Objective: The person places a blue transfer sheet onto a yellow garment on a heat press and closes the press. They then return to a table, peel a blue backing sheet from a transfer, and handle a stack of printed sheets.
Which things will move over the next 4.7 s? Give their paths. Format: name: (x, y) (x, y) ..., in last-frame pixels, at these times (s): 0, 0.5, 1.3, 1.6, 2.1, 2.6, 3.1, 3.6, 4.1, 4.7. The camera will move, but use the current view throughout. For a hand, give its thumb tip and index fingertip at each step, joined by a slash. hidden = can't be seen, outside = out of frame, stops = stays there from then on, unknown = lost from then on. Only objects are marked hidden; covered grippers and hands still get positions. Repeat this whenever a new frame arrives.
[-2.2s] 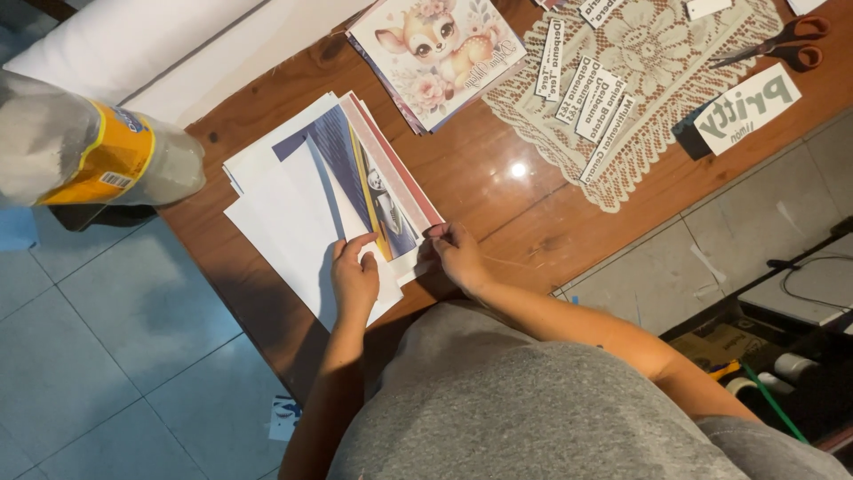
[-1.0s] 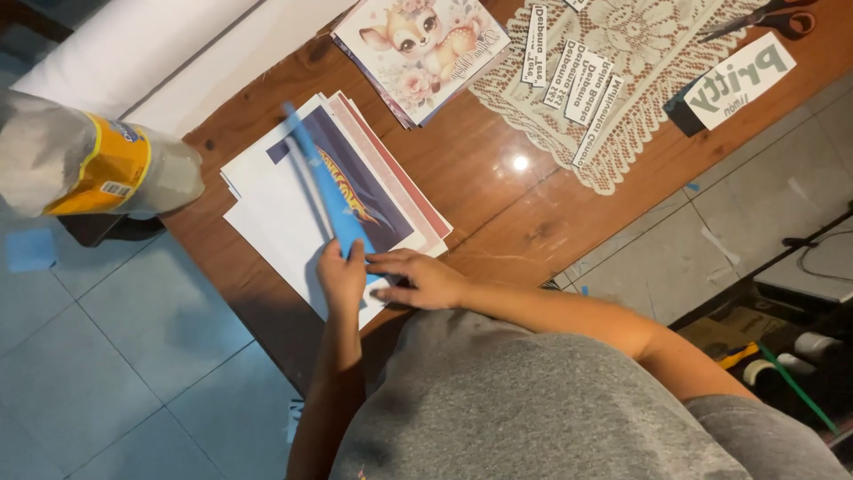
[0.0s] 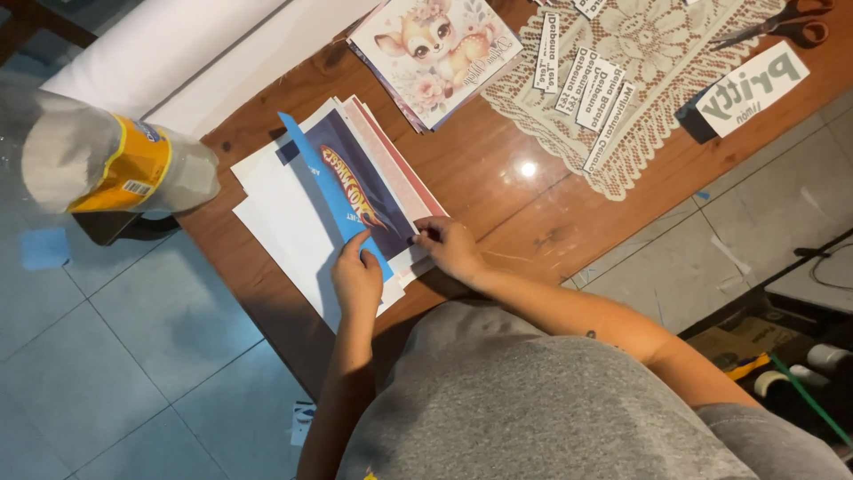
stack of printed transfer sheets: (336, 209) (339, 206) (321, 221) (334, 217) (338, 214) (341, 210) (337, 211) (328, 216) (339, 210) (340, 210)
left hand: (360, 251)/(367, 230) (394, 232)/(375, 235) (265, 298)/(255, 292) (297, 277)/(267, 245) (374, 254)/(380, 239) (389, 240)/(381, 241) (323, 273)/(328, 273) (279, 291)/(277, 288) (409, 246)/(393, 236) (356, 257)/(357, 253)
right hand: (417, 237)/(416, 224) (390, 266)/(385, 230) (417, 235)/(413, 225) (412, 237)/(418, 228) (408, 242)/(417, 242) (391, 261)/(395, 242) (410, 241)/(412, 225) (413, 239)/(417, 230) (401, 234)/(402, 230) (409, 232)/(409, 231)

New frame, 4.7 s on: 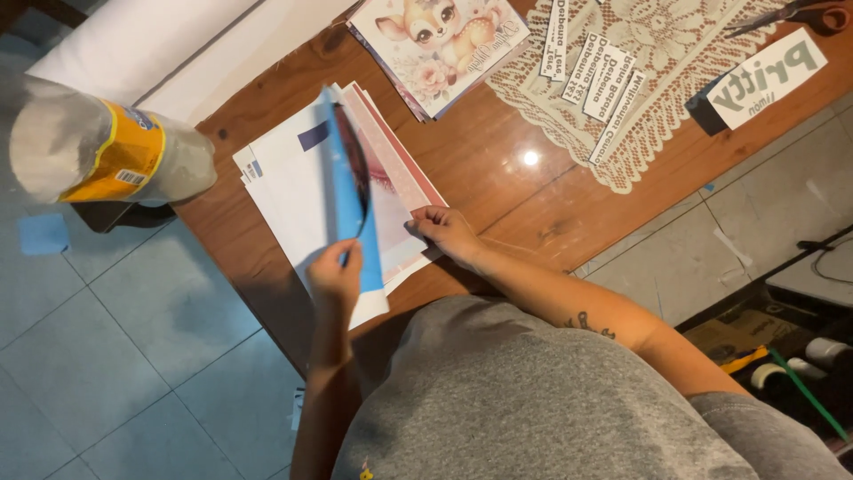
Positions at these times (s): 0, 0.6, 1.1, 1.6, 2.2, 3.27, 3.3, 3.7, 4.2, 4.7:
stack of printed transfer sheets: (340, 200) (336, 202) (335, 203) (335, 204) (335, 204) (336, 205) (336, 205) (337, 204) (325, 214) (316, 216)
left hand: (356, 249)/(357, 244) (364, 261)/(358, 258) (392, 253)/(376, 255) (394, 255)/(377, 254) (392, 255)/(377, 257) (411, 269)/(383, 248) (409, 270)/(383, 248) (392, 268)/(382, 249) (271, 289)/(267, 292) (234, 305)/(233, 306)
right hand: (410, 223)/(410, 222) (377, 243)/(372, 231) (389, 236)/(382, 235) (386, 239)/(381, 233) (388, 241)/(382, 235) (390, 236)/(384, 235) (390, 237)/(384, 236) (390, 234)/(385, 236) (400, 235)/(401, 241) (408, 231)/(408, 235)

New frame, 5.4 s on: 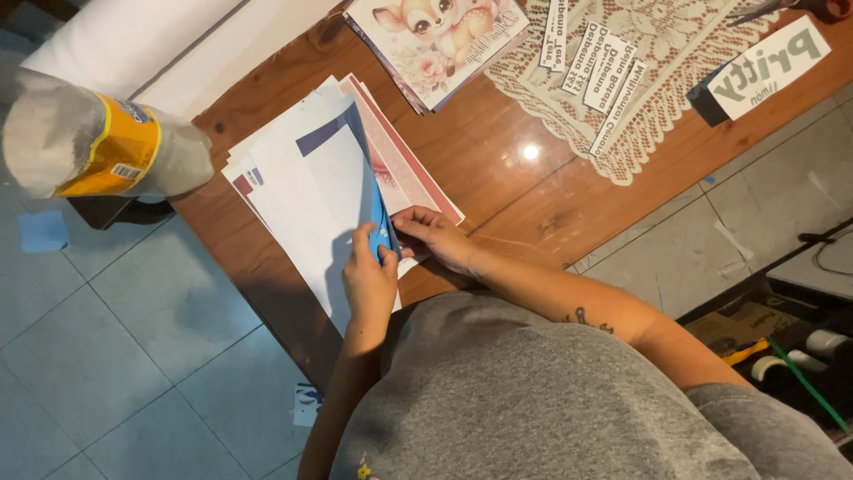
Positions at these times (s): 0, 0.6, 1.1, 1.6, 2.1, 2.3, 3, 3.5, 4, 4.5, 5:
stack of printed transfer sheets: (336, 197) (337, 195) (336, 193) (315, 206) (336, 196) (339, 194) (323, 203) (322, 202) (333, 192) stops
left hand: (378, 249)/(374, 232) (402, 248)/(386, 244) (393, 249)/(383, 246) (252, 294)/(242, 292) (340, 254)/(334, 249) (375, 244)/(373, 221) (267, 289)/(260, 296) (274, 285)/(264, 289) (385, 236)/(379, 216) (400, 232)/(391, 220) (403, 236)/(389, 223)
right hand: (391, 227)/(390, 225) (391, 229)/(393, 227) (395, 226)/(395, 227) (407, 220)/(408, 225) (402, 220)/(408, 227) (402, 210)/(395, 220) (410, 239)/(415, 204) (409, 236)/(412, 196) (413, 221)/(416, 198) (409, 223)/(392, 211) (404, 219)/(393, 212)

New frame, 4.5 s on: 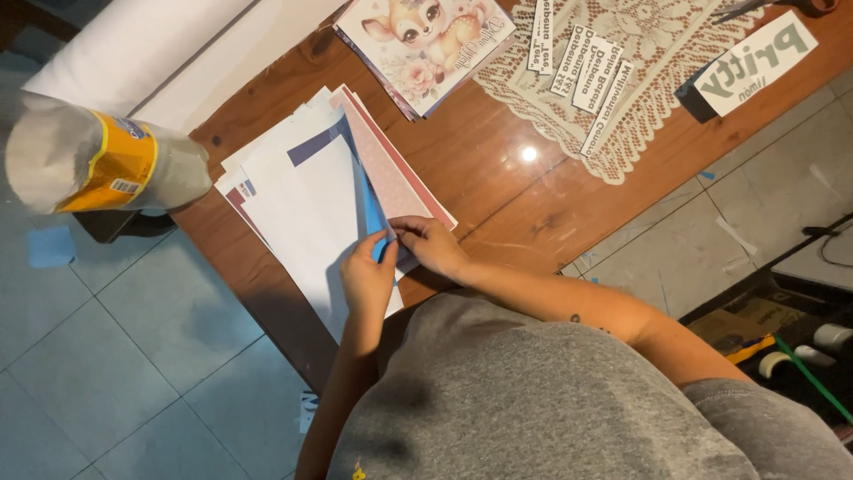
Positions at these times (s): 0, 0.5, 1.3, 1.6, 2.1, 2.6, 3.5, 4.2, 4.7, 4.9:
stack of printed transfer sheets: (328, 203) (329, 201) (329, 202) (310, 211) (325, 203) (321, 199) (325, 198) stops
left hand: (393, 242)/(384, 231) (395, 246)/(382, 234) (362, 258)/(364, 251) (241, 306)/(235, 297) (340, 266)/(340, 259) (338, 263)/(320, 233) (385, 254)/(378, 253) (379, 262)/(384, 217) (400, 263)/(411, 230) (423, 260)/(410, 230)
right hand: (401, 233)/(385, 222) (396, 229)/(386, 222) (397, 233)/(396, 232) (400, 234)/(401, 237) (395, 236)/(393, 234) (429, 217)/(415, 204) (414, 216)/(399, 204) (455, 198)/(448, 194) (455, 203)/(451, 204) (452, 204)/(447, 207)

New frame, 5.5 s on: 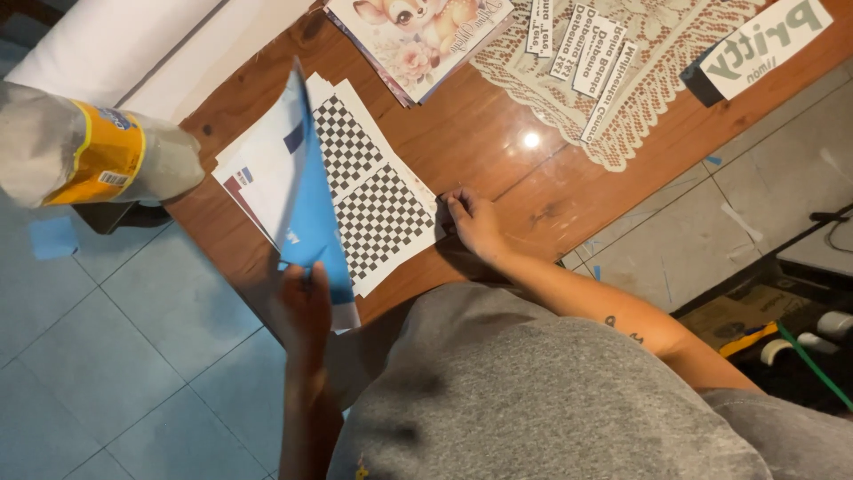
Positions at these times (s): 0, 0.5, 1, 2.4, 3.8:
left hand: (318, 266)/(321, 276) (385, 250)/(397, 218) (386, 243)/(383, 247) (361, 249)/(364, 226) (265, 285)/(272, 302)
right hand: (449, 198)/(442, 200) (447, 199)/(439, 202) (449, 197)/(440, 198) (389, 224)/(390, 223) (418, 204)/(416, 212)

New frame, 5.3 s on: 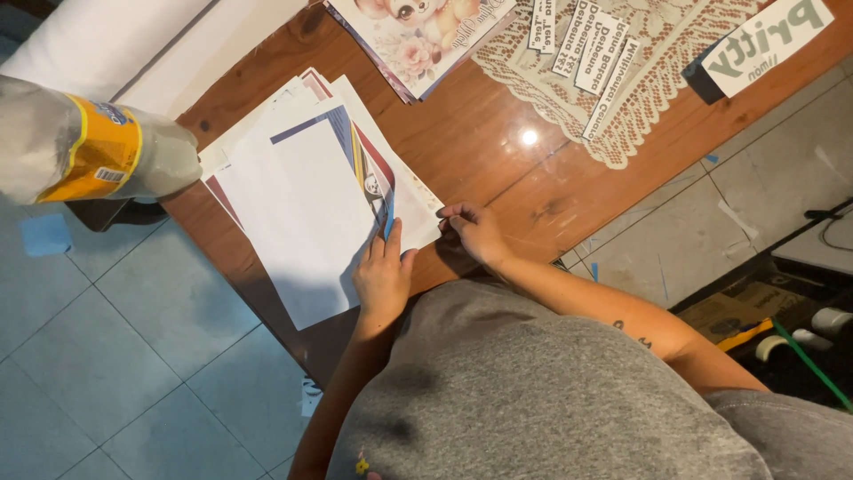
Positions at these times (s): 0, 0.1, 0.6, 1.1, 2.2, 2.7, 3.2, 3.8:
stack of printed transfer sheets: (317, 193) (318, 193) (314, 190) (307, 194) (301, 194) (293, 195) (310, 193) (316, 194)
left hand: (414, 249)/(397, 223) (413, 247)/(398, 222) (284, 264)/(285, 281) (264, 269)/(269, 286) (242, 264)/(245, 287) (221, 277)/(225, 297) (373, 236)/(374, 214) (421, 240)/(406, 219)
right hand: (452, 219)/(438, 215) (448, 219)/(435, 217) (425, 225)/(432, 226) (417, 230)/(421, 226) (425, 228)/(438, 193) (430, 227)/(437, 192) (427, 225)/(434, 189) (412, 201)/(422, 193)

